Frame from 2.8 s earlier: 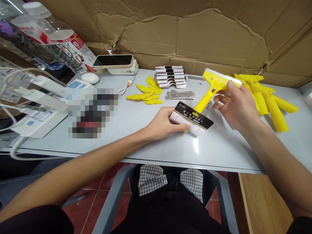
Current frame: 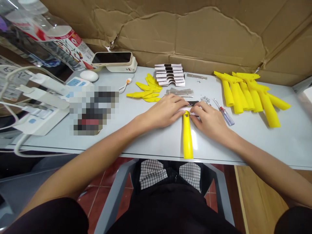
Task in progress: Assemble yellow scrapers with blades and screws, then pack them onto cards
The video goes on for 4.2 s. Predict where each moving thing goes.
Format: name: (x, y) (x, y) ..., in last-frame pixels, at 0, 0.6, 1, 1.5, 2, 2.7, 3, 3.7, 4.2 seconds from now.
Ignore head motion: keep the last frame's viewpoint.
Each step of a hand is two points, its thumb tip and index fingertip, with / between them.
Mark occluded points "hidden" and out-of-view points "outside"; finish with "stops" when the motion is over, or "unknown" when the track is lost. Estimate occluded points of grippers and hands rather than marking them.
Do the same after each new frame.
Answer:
yellow scraper with blade: (187, 130) (186, 127) (186, 127) (187, 130) (204, 143) (299, 164) outside (303, 114) hidden
black and white packaging card: (190, 106) (187, 106) (187, 106) (187, 107) (186, 121) (283, 148) (307, 110) (289, 94) (286, 93)
left hand: (186, 111)/(190, 106) (170, 126)/(170, 111) (171, 127)/(173, 111) (171, 127)/(171, 111) (167, 125)/(168, 112) stops
right hand: (193, 115)/(191, 113) (202, 129)/(204, 113) (199, 130)/(203, 114) (189, 120)/(195, 114) (197, 132)/(188, 127) (291, 161)/(283, 151) (307, 118)/(310, 112) (288, 100)/(293, 96) (269, 102)/(276, 107)

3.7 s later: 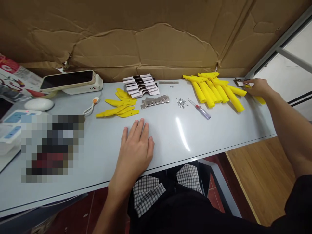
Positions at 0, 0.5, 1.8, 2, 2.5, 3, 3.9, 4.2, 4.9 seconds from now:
yellow scraper with blade: (256, 96) hidden (238, 92) stops
yellow scraper handle: (231, 96) (233, 99) (173, 121) (174, 123) (169, 125) stops
left hand: (150, 137)/(149, 124) (150, 137)/(149, 124) outside (175, 168)/(179, 169) (143, 104)/(144, 99) (77, 80)/(93, 76) (94, 85)/(106, 86) (75, 69)/(87, 76) (156, 116)/(152, 110)
right hand: (244, 88)/(247, 84) (231, 92)/(237, 95) (172, 120)/(168, 111) (170, 122)/(166, 115) (165, 122)/(164, 115) (187, 82)/(184, 81) (202, 69)/(190, 78) (203, 67)/(194, 77) (172, 97)/(168, 94)

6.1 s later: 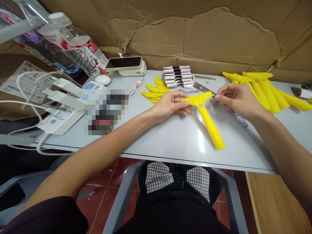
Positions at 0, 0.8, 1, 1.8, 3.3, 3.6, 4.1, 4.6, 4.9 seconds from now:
yellow scraper handle: (207, 118) (198, 126) (199, 127) (198, 128) (197, 130) (197, 129) (197, 131) (197, 133) (195, 130)
steel scraper blade: (205, 90) (200, 95) (199, 96) (199, 99) (198, 102) (205, 95) (225, 92) (210, 100) (202, 102)
left hand: (194, 104)/(189, 99) (195, 98)/(195, 101) (196, 101)/(196, 103) (197, 101)/(194, 104) (197, 102)/(194, 105) (197, 102)/(194, 104) (199, 104)/(196, 106) (201, 100)/(195, 105) (196, 99)/(193, 103)
right hand: (210, 98)/(218, 98) (206, 99)/(211, 101) (205, 100)/(210, 102) (206, 100)/(211, 103) (207, 106)/(209, 102) (212, 103)/(209, 96) (211, 97)/(219, 98) (199, 102)/(200, 103) (210, 100)/(212, 100)

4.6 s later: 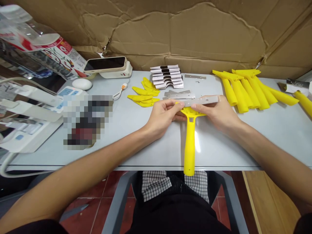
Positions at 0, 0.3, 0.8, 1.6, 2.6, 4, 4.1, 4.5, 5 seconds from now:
yellow scraper handle: (190, 136) (188, 134) (194, 135) (191, 135) (194, 131) stops
steel scraper blade: (201, 101) (193, 103) (189, 103) (187, 104) (192, 101) stops
yellow plastic clamp plate: hidden hidden hidden hidden hidden (139, 108) (140, 109) (137, 111) (157, 102)
left hand: (191, 102)/(186, 107) (186, 101)/(184, 105) (190, 103)/(188, 103) (185, 104)/(185, 106) (159, 85)/(158, 82) (140, 96)/(147, 92) (143, 96)/(146, 94) (145, 105)/(140, 98) unknown
right hand: (190, 104)/(192, 104) (201, 100)/(203, 100) (195, 102)/(199, 101) (195, 104)/(197, 102) (202, 106)/(206, 97) stops

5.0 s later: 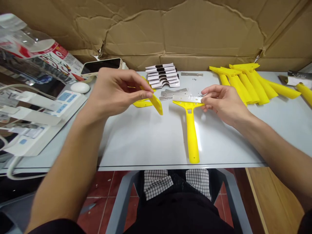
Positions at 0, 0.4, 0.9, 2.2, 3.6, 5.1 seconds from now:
yellow scraper handle: (191, 127) (191, 128) (191, 129) (190, 133) (188, 134) (191, 133)
yellow plastic clamp plate: (153, 102) (178, 88) (188, 103) (187, 104) (186, 105) (210, 115)
right hand: (198, 102)/(202, 95) (198, 102)/(202, 94) (196, 103)/(201, 95) (196, 106)/(200, 95) (192, 100)/(198, 102) (193, 105)/(201, 111)

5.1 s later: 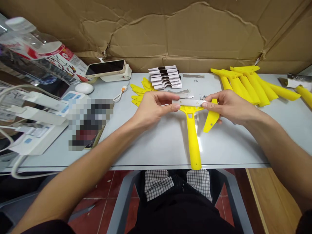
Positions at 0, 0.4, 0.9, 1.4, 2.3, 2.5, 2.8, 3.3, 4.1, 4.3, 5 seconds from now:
yellow plastic clamp plate: (212, 116) (212, 117) (210, 101) (191, 107) (190, 108) (190, 108) (190, 108) (191, 109) stops
left hand: (186, 108)/(180, 100) (180, 102)/(178, 105) (180, 102)/(177, 107) (181, 102)/(180, 106) (180, 103)/(180, 104) (179, 101)/(181, 104) (182, 101)/(182, 105) (182, 106)/(181, 112) stops
right hand: (195, 106)/(202, 112) (193, 107)/(201, 113) (207, 94)/(213, 95) (193, 103)/(199, 101) (191, 107)/(203, 101) (191, 107)/(206, 101) (192, 106)/(207, 101) (191, 109)/(203, 101) stops

